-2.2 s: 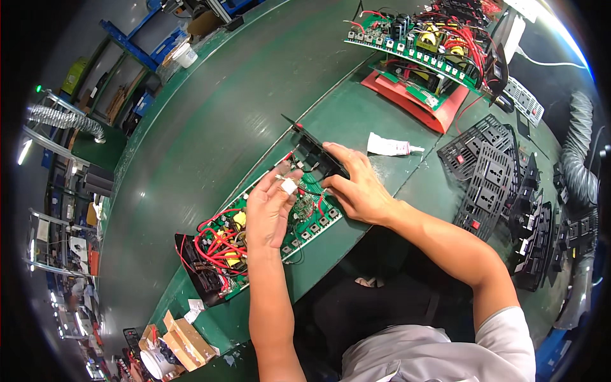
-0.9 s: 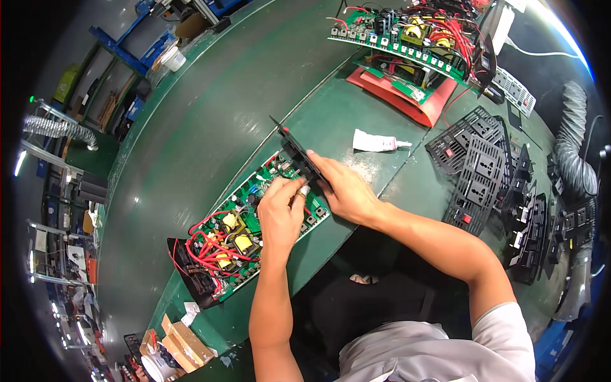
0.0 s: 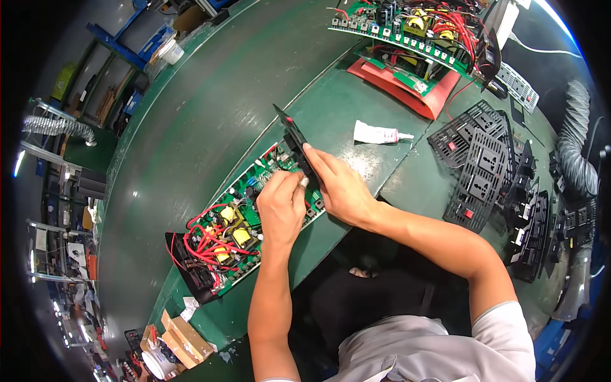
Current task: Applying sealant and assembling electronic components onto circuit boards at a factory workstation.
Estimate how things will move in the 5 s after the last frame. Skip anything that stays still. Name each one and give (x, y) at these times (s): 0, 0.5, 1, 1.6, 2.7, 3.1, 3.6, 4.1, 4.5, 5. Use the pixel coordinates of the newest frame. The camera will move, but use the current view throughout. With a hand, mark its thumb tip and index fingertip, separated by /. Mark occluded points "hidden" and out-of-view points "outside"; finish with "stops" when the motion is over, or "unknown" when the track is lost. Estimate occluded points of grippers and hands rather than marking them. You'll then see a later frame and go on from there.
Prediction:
black plastic socket end panel: (299, 148) (299, 152) (307, 144) (308, 146) (308, 144) (307, 144) (309, 144) (296, 159) (298, 167) (270, 164)
left hand: (300, 183)/(300, 176) (263, 171)/(252, 156) (270, 159)/(266, 149) (276, 164)/(273, 157) (274, 165)/(275, 155) (275, 167)/(276, 156) (276, 168)/(279, 156) (280, 165)/(282, 155) (235, 184)/(239, 170) (236, 183)/(236, 173)
right hand: (324, 181)/(308, 145) (324, 184)/(306, 145) (322, 181)/(303, 141) (320, 182)/(301, 145) (317, 181)/(301, 145) (317, 182)/(300, 145) (317, 184)/(302, 146) (317, 185)/(299, 148) (334, 181)/(315, 143) (346, 186)/(329, 141)

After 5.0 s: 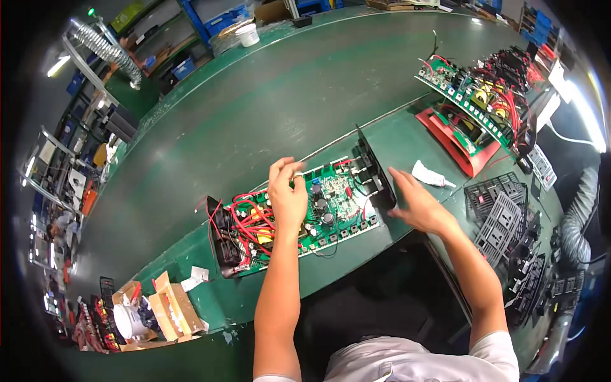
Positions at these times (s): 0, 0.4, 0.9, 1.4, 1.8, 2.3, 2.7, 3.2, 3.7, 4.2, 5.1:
short thin black wire: (327, 256) (327, 256) (327, 256) (327, 256) (323, 258) (338, 211) (351, 193) (352, 184) (339, 188) (342, 184) (343, 179)
left hand: (297, 174)/(301, 165) (300, 175)/(307, 169) (342, 198)/(347, 177) (348, 208)/(358, 182) (332, 181)/(337, 172) (330, 183)/(335, 175) (346, 200)/(349, 189) (345, 193)/(349, 181) (332, 185)/(334, 176) (345, 197)/(347, 176) (341, 188)/(341, 176)
right hand: (394, 209)/(393, 167) (344, 253)/(331, 242) (364, 191)/(363, 187) (353, 195)/(349, 184) (323, 265)/(327, 255) (338, 212)/(342, 209) (356, 191)/(362, 196) (356, 184)/(359, 190) (336, 204)/(339, 193) (345, 184)/(344, 178) (347, 174)/(357, 178)

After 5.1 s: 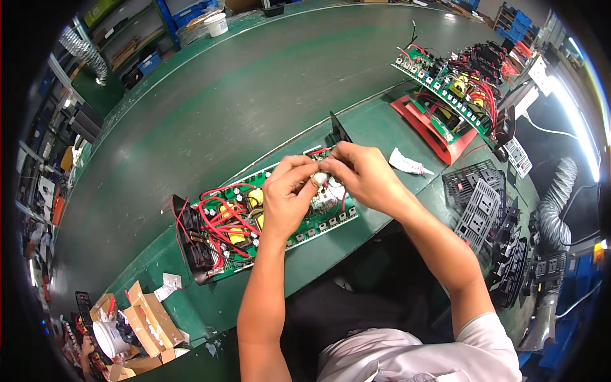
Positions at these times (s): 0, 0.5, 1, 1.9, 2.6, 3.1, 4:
black plastic socket end panel: (341, 135) (341, 135) (351, 134) (353, 159) (355, 154) (352, 149) hidden
left hand: (318, 179)/(318, 166) (308, 174)/(312, 159) (322, 182)/(325, 170) (310, 150)/(311, 142) (307, 148)/(308, 141) (307, 152)/(309, 143) (306, 153)/(309, 144)
right hand: (326, 164)/(335, 167) (356, 169)/(356, 155) (336, 178)/(343, 175) (349, 167)/(336, 136) (343, 161)/(336, 133) (340, 165)/(330, 138) unknown

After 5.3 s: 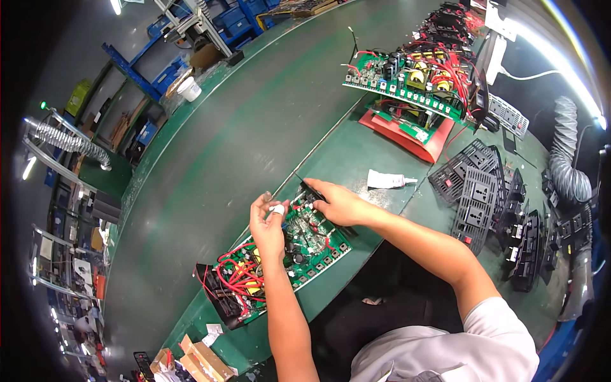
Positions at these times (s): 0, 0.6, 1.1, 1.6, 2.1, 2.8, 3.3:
black plastic socket end panel: (323, 202) (319, 198) (317, 197) (319, 194) (339, 195) (352, 190) (327, 191)
left hand: (279, 207)/(269, 194) (285, 209)/(284, 199) (303, 211)/(300, 200) (306, 211)/(303, 199) (324, 204)/(319, 198) (330, 200)/(327, 197) (311, 206)/(305, 193)
right hand: (314, 204)/(307, 179) (314, 204)/(306, 179) (311, 203)/(314, 199) (314, 200)/(314, 198) (337, 185)/(337, 186) (351, 180)/(343, 169) (319, 198)/(321, 193)

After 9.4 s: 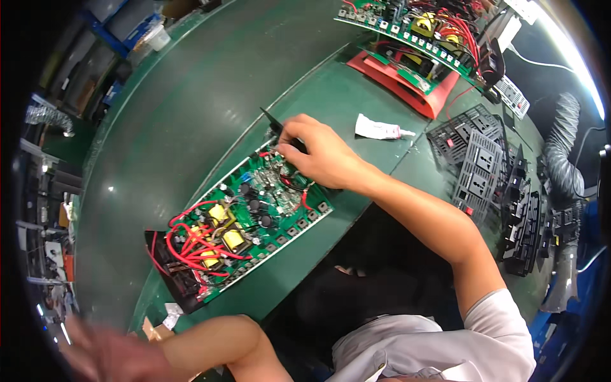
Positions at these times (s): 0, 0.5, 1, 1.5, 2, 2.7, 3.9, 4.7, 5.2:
right hand: (277, 152)/(281, 147) (285, 155)/(288, 148) (296, 141)/(301, 140) (291, 151)/(298, 148) (286, 147)/(291, 143) (298, 142)/(304, 140) (301, 142)/(306, 141) (275, 159)/(281, 155) (276, 155)/(280, 150)

